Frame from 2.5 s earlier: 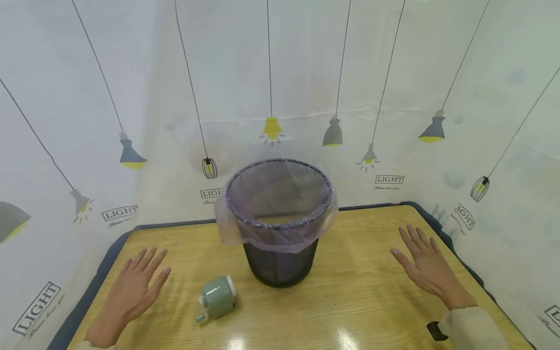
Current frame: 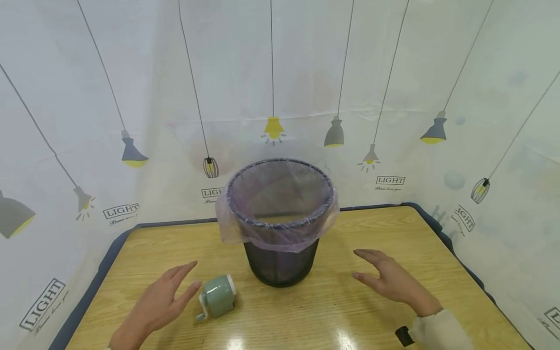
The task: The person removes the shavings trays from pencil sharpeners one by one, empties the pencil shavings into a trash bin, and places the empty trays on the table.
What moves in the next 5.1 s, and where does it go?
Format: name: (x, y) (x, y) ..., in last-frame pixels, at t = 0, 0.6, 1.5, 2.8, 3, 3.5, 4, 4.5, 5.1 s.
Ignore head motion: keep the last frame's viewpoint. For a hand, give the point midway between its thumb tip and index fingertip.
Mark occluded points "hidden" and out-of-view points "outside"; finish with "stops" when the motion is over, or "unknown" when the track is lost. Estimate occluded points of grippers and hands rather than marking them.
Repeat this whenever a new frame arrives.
green pencil sharpener: (219, 297) (219, 297) (219, 297) (219, 293) (219, 293) (219, 293) (223, 295) (233, 295) (245, 298)
left hand: (203, 266) (212, 269) (220, 275) (227, 285) (227, 284) (228, 284) (232, 285) (242, 286) (253, 288)
right hand: (351, 258) (343, 262) (339, 266) (331, 271) (330, 272) (327, 273) (325, 272) (320, 274) (313, 275)

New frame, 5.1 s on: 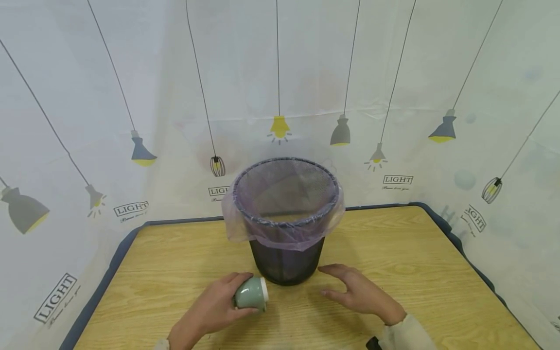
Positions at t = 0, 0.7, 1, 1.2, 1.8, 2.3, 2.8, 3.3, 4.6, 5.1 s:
green pencil sharpener: (250, 296) (259, 300) (262, 302) (264, 302) (272, 302) (276, 303) stops
left hand: (258, 286) (268, 292) (271, 294) (273, 294) (279, 294) (283, 295) stops
right hand: (319, 274) (311, 280) (305, 284) (302, 286) (294, 291) (289, 298) stops

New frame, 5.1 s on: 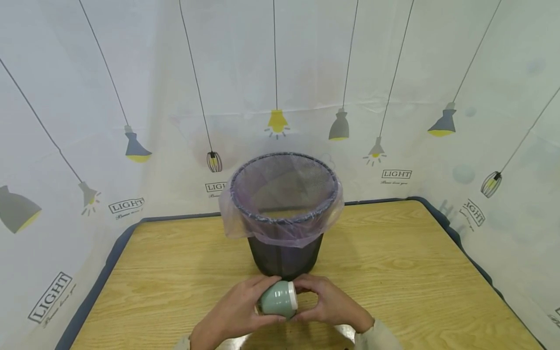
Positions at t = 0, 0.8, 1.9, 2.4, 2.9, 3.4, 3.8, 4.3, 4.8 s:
green pencil sharpener: (277, 299) (277, 300) (262, 301) (258, 303) stops
clear plastic shavings tray: (296, 297) (296, 298) (301, 297) (307, 292) (309, 290) stops
left hand: (283, 293) (282, 292) (271, 294) (266, 294) (263, 294) stops
right hand: (289, 298) (291, 296) (307, 287) (312, 284) (315, 281) stops

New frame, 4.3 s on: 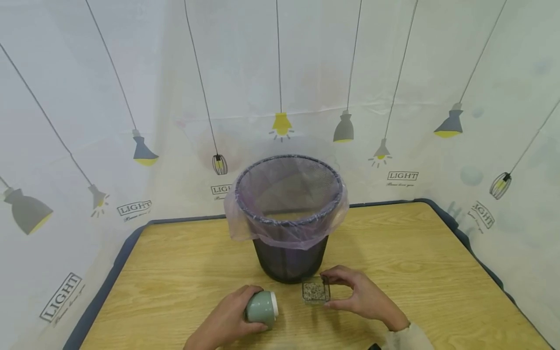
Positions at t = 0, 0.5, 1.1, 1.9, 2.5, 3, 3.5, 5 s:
clear plastic shavings tray: (316, 291) (316, 290) (318, 289) (324, 284) (333, 276) (340, 270) (347, 257) (329, 214)
left hand: (268, 302) (269, 300) (271, 299) (252, 259) (258, 227) (263, 222) stops
right hand: (321, 283) (322, 282) (323, 281) (328, 277) (337, 268) (344, 262) (351, 250) (335, 211)

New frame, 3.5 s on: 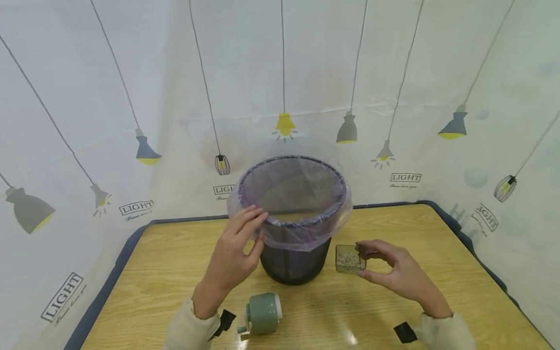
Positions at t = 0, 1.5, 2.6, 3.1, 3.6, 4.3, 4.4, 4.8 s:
clear plastic shavings tray: (350, 259) (333, 216) (304, 196) (296, 193) (295, 193) (294, 195) (295, 195) (294, 199)
right hand: (354, 252) (339, 213) (311, 194) (302, 192) (301, 192) (300, 194) (300, 194) (299, 199)

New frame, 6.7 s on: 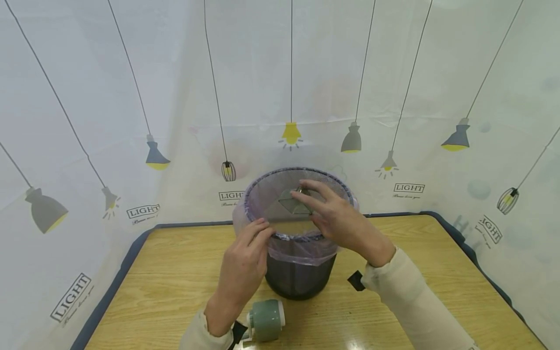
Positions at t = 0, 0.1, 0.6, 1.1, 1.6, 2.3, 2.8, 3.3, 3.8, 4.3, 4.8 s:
clear plastic shavings tray: (295, 202) (294, 202) (298, 199) (297, 199) (298, 197) (303, 200) (321, 212) (333, 234) (344, 258) (342, 283) (335, 299)
left hand: (272, 230) (272, 230) (273, 231) (275, 232) (275, 233) (276, 233) (274, 236) (272, 240) (269, 242) (262, 246) (255, 251)
right hand: (301, 204) (301, 204) (301, 206) (303, 209) (304, 207) (312, 205) (329, 212) (342, 231) (349, 253) (346, 278) (340, 292)

